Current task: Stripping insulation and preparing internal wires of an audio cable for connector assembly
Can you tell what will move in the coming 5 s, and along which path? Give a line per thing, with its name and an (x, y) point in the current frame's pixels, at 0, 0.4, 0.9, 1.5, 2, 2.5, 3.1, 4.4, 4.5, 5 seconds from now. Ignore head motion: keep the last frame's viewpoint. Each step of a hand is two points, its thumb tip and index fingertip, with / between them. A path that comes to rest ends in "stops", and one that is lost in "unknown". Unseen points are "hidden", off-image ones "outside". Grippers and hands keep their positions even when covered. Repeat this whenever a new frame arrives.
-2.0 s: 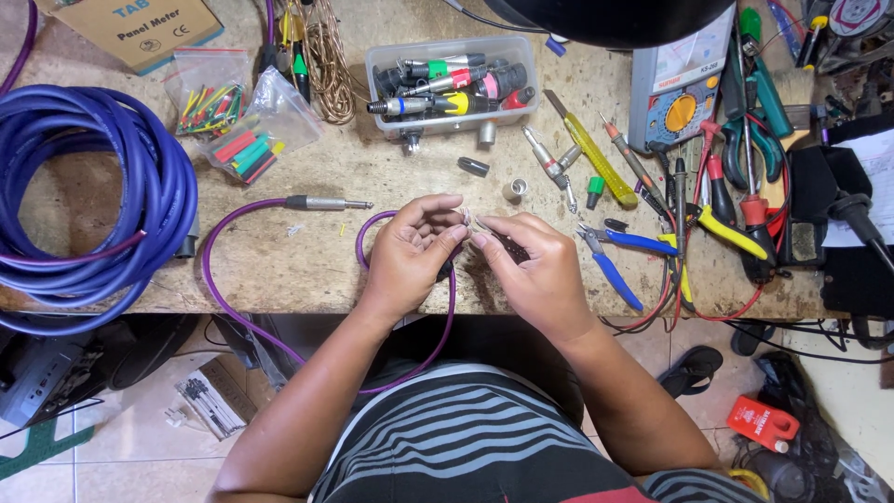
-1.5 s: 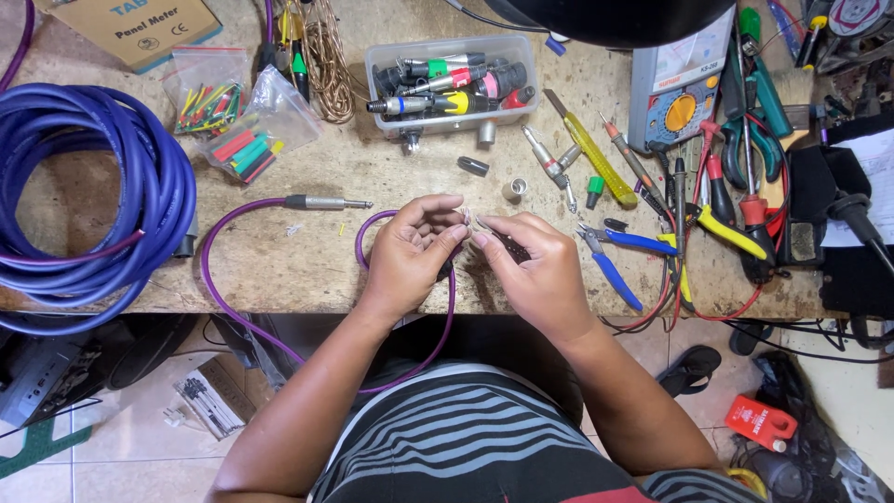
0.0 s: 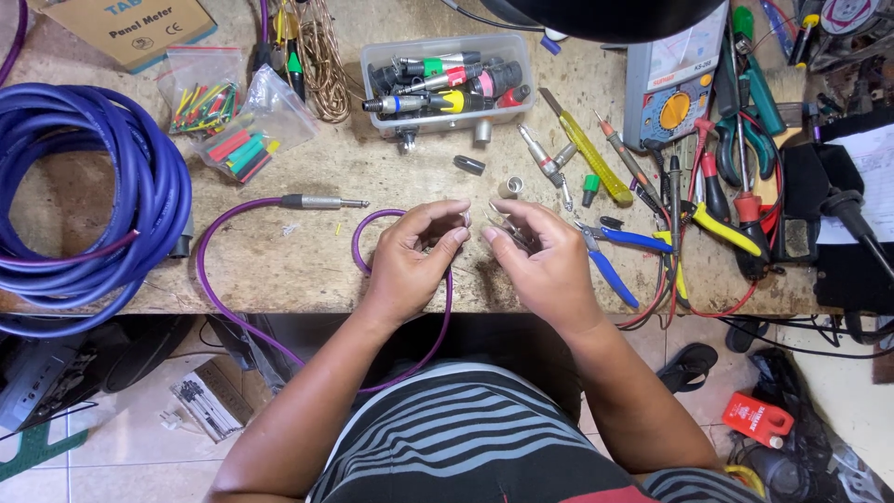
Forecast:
curved metal tweezers: (514, 233) (511, 224) (504, 213) (498, 213) (501, 217) (512, 231) (535, 246) (518, 256) (535, 252) (520, 235)
left hand: (465, 232)/(464, 202) (464, 231)/(462, 204) (463, 234)/(457, 213) (458, 236)/(442, 194) (458, 235)/(435, 191) (466, 239)/(443, 204) (474, 240)/(476, 224) (477, 236)/(470, 217) (479, 235)/(465, 213) (478, 245)/(467, 208)
right hand: (490, 231)/(493, 203) (480, 229)/(478, 203) (479, 217)/(471, 205) (462, 214)/(458, 213) (472, 216)/(468, 221) (483, 226)/(480, 229) (510, 242)/(518, 221) (492, 251)/(493, 246) (511, 242)/(504, 229) (482, 235)/(478, 228)

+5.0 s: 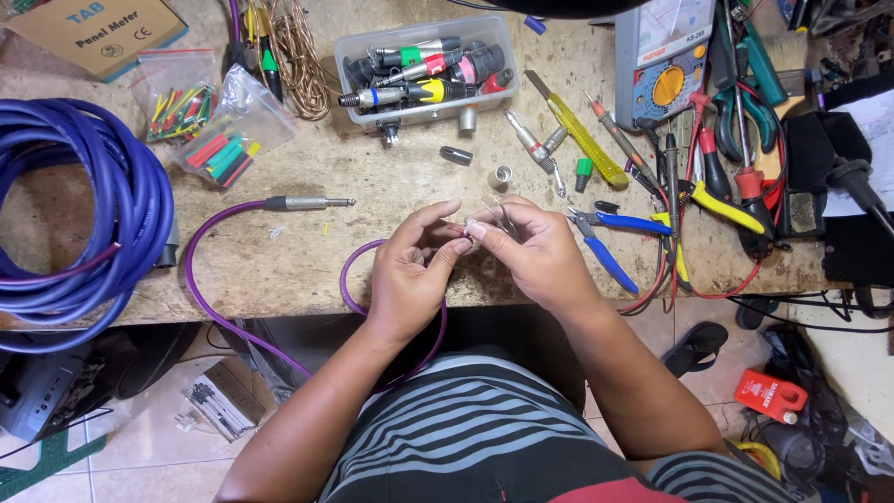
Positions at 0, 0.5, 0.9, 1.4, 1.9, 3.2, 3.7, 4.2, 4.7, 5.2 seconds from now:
curved metal tweezers: (508, 226) (504, 228) (513, 222) (515, 234) (525, 251) (504, 238) (500, 237) (495, 232) (534, 235) (533, 251)
left hand: (466, 239)/(453, 201) (467, 240)/(459, 205) (467, 240)/(458, 216) (464, 237)/(454, 228) (470, 243)/(455, 232) (466, 246)/(458, 238) (465, 247)/(455, 239) (450, 238)/(440, 230) (469, 261)/(448, 252) (480, 307)/(494, 298)
right hand: (469, 229)/(465, 221) (479, 228)/(475, 225) (488, 223)/(490, 210) (494, 229)/(483, 213) (500, 250)/(496, 235) (481, 238)/(471, 233) (475, 235)/(467, 233) (471, 231)/(462, 231) (503, 226)/(497, 224) (499, 266)/(504, 265)

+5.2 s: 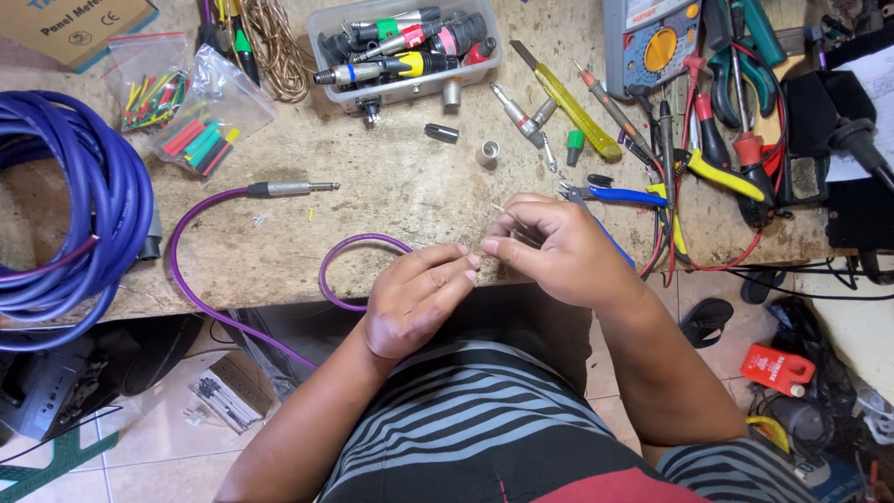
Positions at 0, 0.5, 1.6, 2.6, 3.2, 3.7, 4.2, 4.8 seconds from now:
curved metal tweezers: (522, 228) (529, 213) (498, 217) (509, 220) (518, 213) (498, 231) (503, 228) (508, 222)
left hand: (468, 287)/(482, 278) (451, 246)/(431, 239) (443, 236)/(428, 228) (444, 239)/(426, 233) (447, 242)/(431, 230) (457, 243)/(444, 226) (446, 238)/(429, 221) (448, 238)/(431, 220)
right hand: (489, 245)/(493, 244) (497, 224)/(485, 218) (460, 225)/(457, 231) (469, 230)/(465, 225) (484, 223)/(470, 216) (462, 235)/(464, 234) (453, 255)/(445, 234) (454, 246)/(446, 235)

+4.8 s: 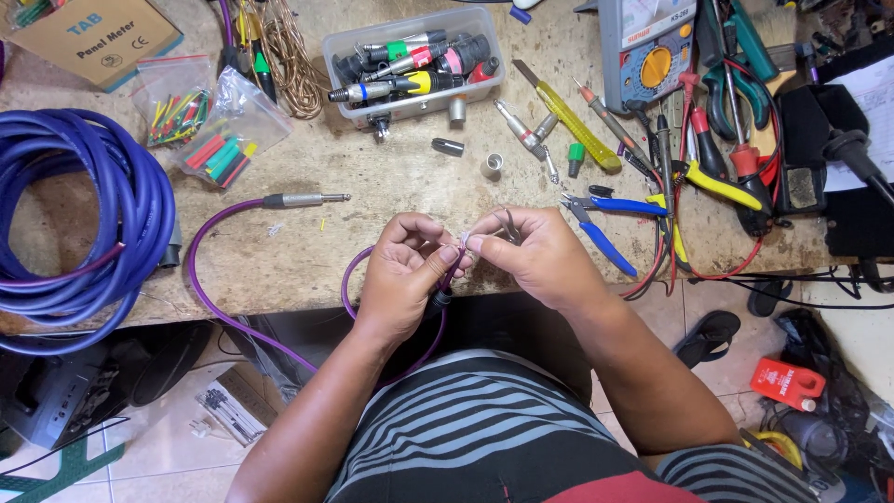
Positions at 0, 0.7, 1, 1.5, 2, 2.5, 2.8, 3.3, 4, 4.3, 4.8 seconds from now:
curved metal tweezers: (511, 229) (516, 221) (510, 231) (510, 184) (521, 190) stops
left hand: (454, 246)/(438, 229) (449, 245)/(433, 229) (457, 250)/(443, 233) (436, 238)/(422, 223) (445, 240)/(427, 225) (447, 243)/(431, 228) (468, 259)/(463, 236) (439, 238)/(441, 239) (446, 250)/(439, 244) (442, 245)/(440, 243) (448, 243)/(441, 237)
right hand: (460, 252)/(452, 242) (486, 240)/(470, 229) (467, 244)/(464, 239) (499, 199)/(503, 158) (460, 253)/(456, 232) (460, 246)/(458, 250) (458, 253)/(458, 258) (484, 237)/(480, 232) (457, 248)/(452, 263) (472, 251)/(481, 203) (458, 233)/(454, 256)

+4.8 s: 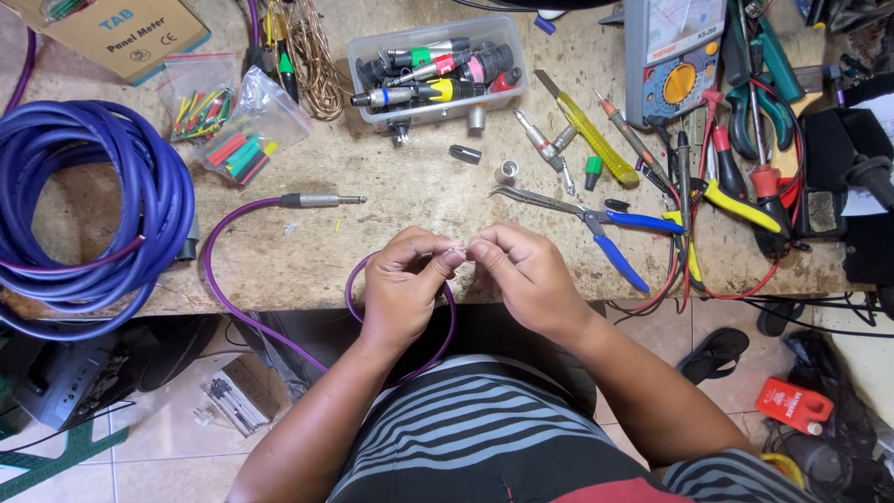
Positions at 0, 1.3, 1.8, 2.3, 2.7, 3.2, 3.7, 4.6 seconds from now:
left hand: (463, 250)/(456, 244) (451, 238)/(450, 234) (452, 241)/(451, 240) (467, 265)/(460, 225) (475, 247)/(445, 228) (482, 235)/(455, 225) (460, 210)/(458, 192) (450, 194)/(450, 191)
right hand: (473, 241)/(468, 264) (467, 254)/(474, 208) (465, 238)/(465, 248) (485, 221)/(484, 247) (525, 197)/(503, 205) (487, 237)/(493, 221) (465, 207)/(464, 205) (457, 222)/(473, 181)

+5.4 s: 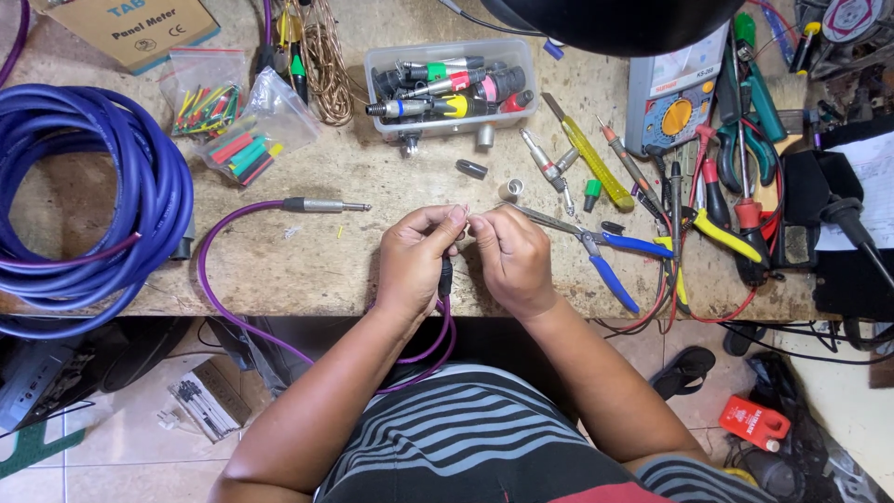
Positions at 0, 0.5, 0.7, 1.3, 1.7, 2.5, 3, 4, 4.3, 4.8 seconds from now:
purple audio cable with jack plug: (260, 334) (260, 335) (262, 334) (262, 332) (268, 333) (266, 334) (266, 336) (357, 217) (199, 313) (249, 341)
left hand: (460, 210)/(461, 209) (459, 210)/(459, 208) (461, 211)/(461, 208) (461, 211)/(461, 208) (466, 234)/(451, 193) (464, 226)/(446, 201) (468, 223)/(456, 212) (464, 227)/(469, 225) (463, 245)/(453, 237) (470, 243)/(462, 236)
right hand: (476, 217)/(474, 232) (483, 227)/(479, 219) (481, 224)/(480, 225) (481, 230)/(481, 221) (491, 225)/(485, 234) (484, 223)/(480, 225) (545, 193)/(524, 201) (493, 247)/(496, 251) (484, 232)/(481, 226) (489, 232)/(483, 233)

